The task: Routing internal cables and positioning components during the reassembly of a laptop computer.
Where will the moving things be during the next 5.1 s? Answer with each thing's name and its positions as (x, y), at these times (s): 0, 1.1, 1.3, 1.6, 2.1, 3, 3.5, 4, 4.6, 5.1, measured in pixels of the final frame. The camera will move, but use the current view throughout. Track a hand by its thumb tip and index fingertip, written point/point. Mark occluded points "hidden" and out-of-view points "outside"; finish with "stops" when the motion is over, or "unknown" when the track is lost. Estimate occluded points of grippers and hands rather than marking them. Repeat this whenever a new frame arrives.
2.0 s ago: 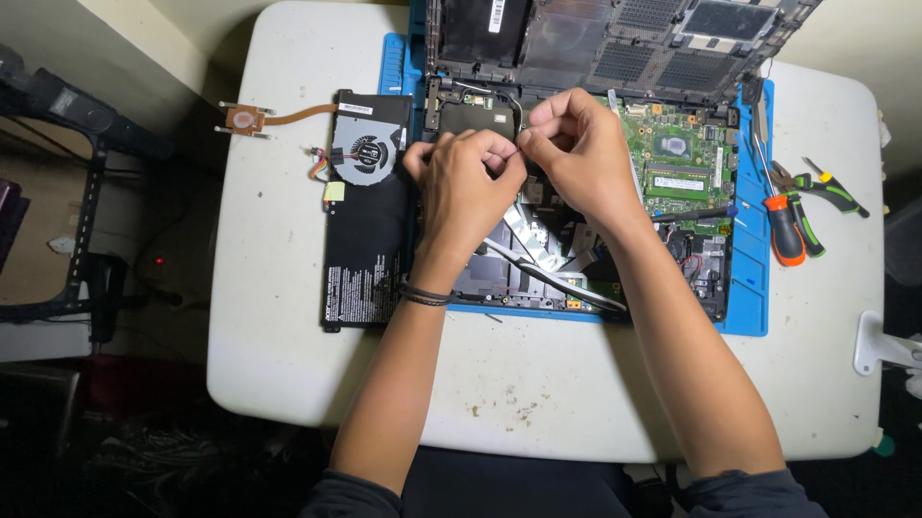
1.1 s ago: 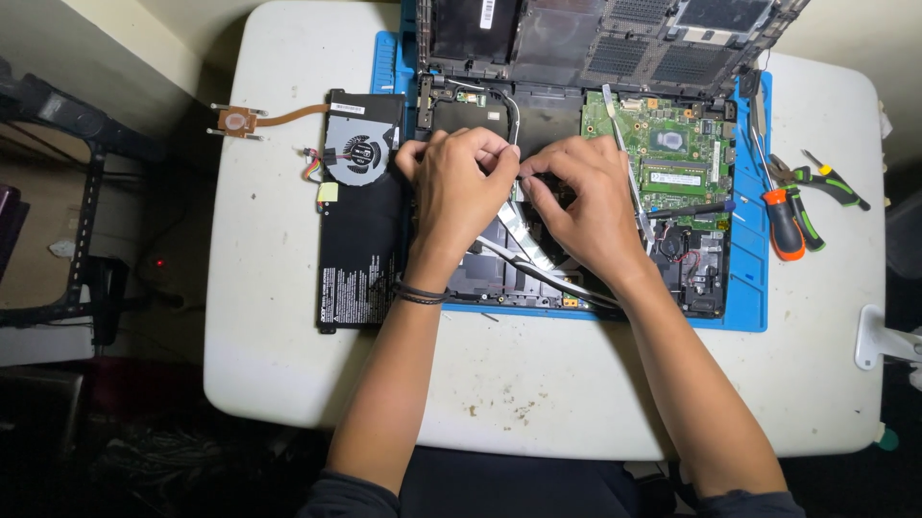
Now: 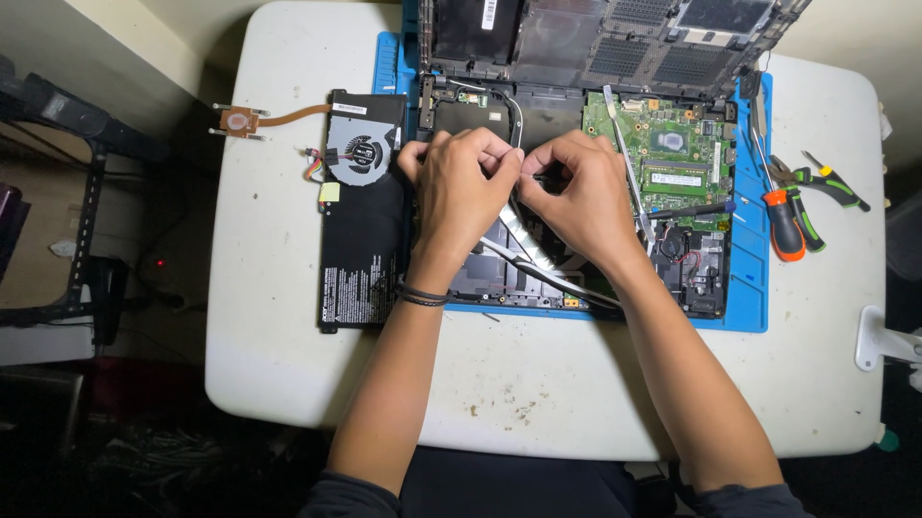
left hand: (516, 155)/(511, 167) (510, 170)/(509, 168) stops

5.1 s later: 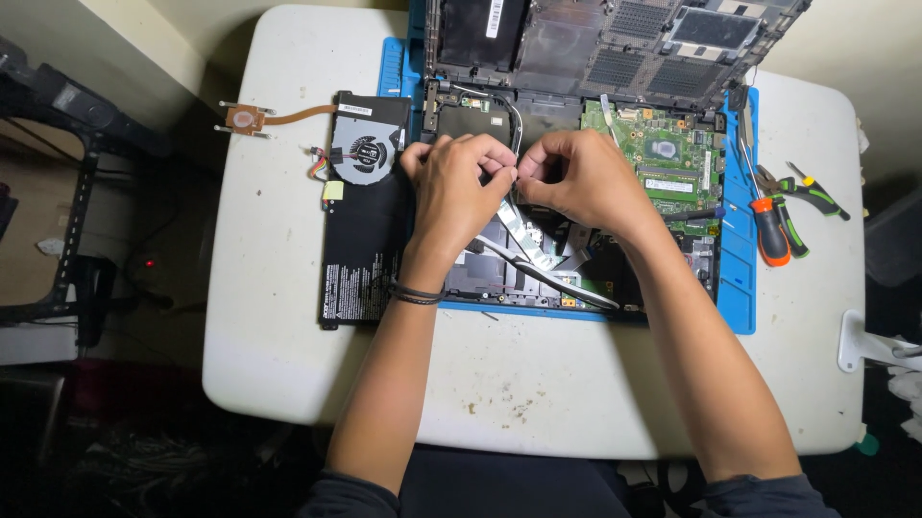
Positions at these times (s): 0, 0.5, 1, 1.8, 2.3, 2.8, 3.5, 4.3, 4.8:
right hand: (522, 190)/(525, 180) (518, 186)/(524, 179) (517, 188)/(521, 177) (512, 187)/(520, 175) (516, 192)/(519, 180) (515, 194)/(522, 180) (515, 146)/(524, 153) (527, 142)/(525, 155) (526, 140)/(524, 156)

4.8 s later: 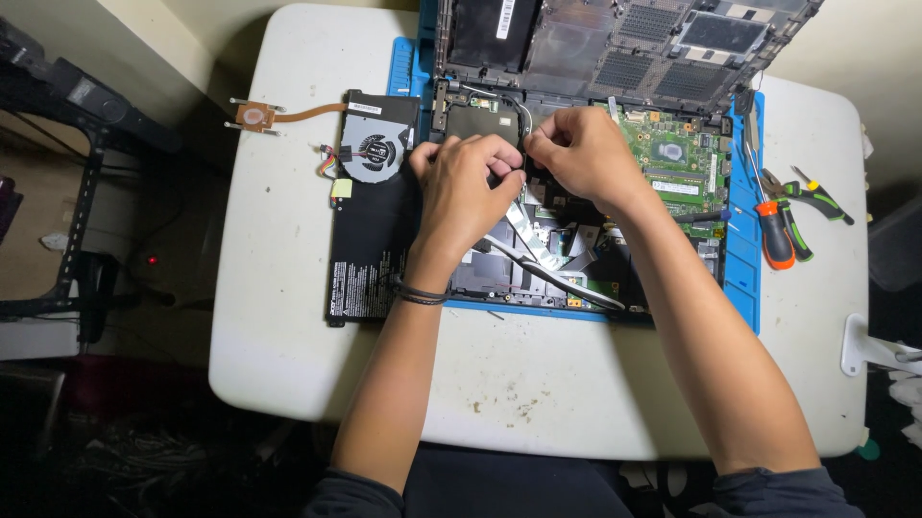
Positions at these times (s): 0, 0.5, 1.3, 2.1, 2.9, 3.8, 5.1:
left hand: (517, 177)/(518, 168) (521, 175)/(516, 167) (517, 176)/(517, 167) (515, 173)/(517, 167) (514, 172)/(515, 167) (514, 174)/(517, 168) (521, 158)/(519, 144)
right hand: (534, 140)/(532, 156) (530, 140)/(529, 155) (525, 190)/(530, 170) (518, 191)/(531, 169) (523, 192)/(533, 170) (524, 190)/(532, 180) (535, 187)/(537, 175)

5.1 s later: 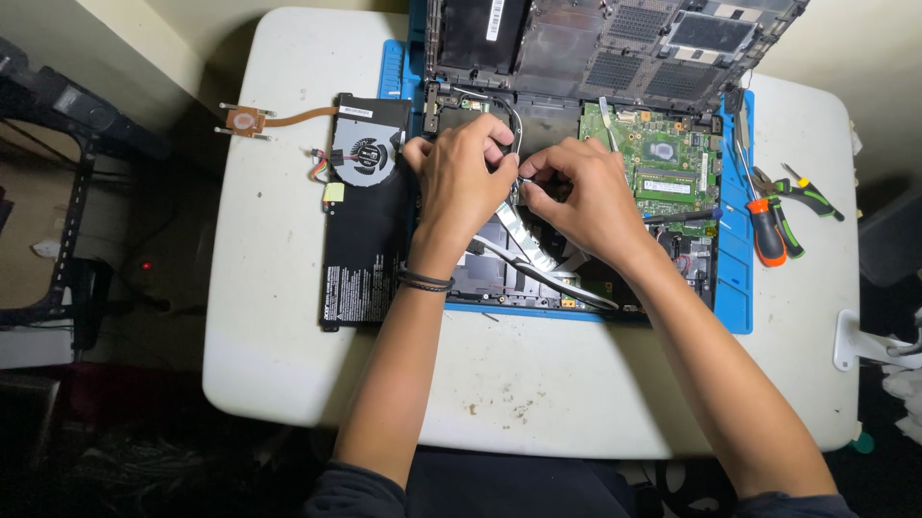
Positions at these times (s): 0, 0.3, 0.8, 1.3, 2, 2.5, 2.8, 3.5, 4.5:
left hand: (513, 160)/(510, 147) (508, 161)/(512, 143) (508, 173)/(523, 177) (516, 180)/(525, 175) (514, 180)/(519, 175) (512, 178)/(519, 172) stops
right hand: (527, 189)/(529, 177) (531, 192)/(528, 180) (585, 166)/(567, 150) (591, 162)/(597, 146) (527, 183)/(528, 181) (522, 188)/(528, 180) (520, 183)/(525, 179) (521, 180)/(524, 176) (516, 182)/(518, 173)

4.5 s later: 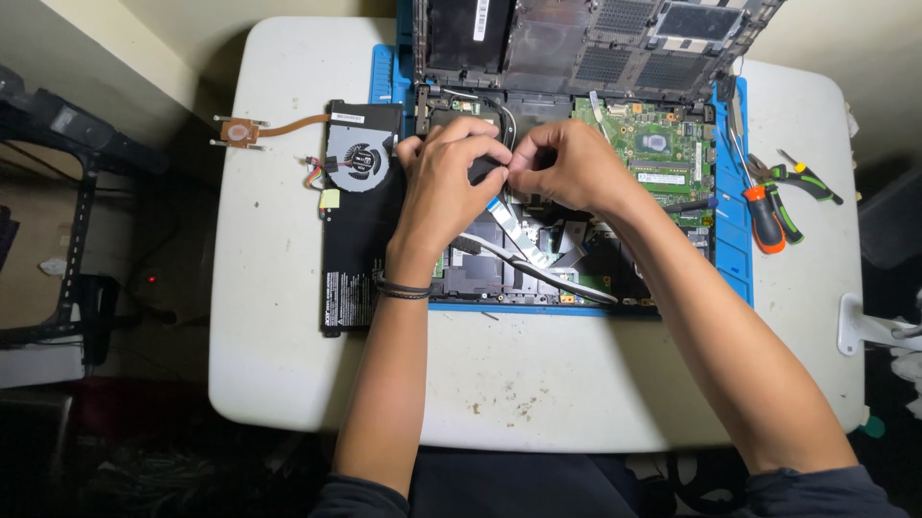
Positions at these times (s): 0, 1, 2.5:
right hand: (509, 181)/(511, 171) (534, 154)/(526, 136) (513, 137)/(512, 123)

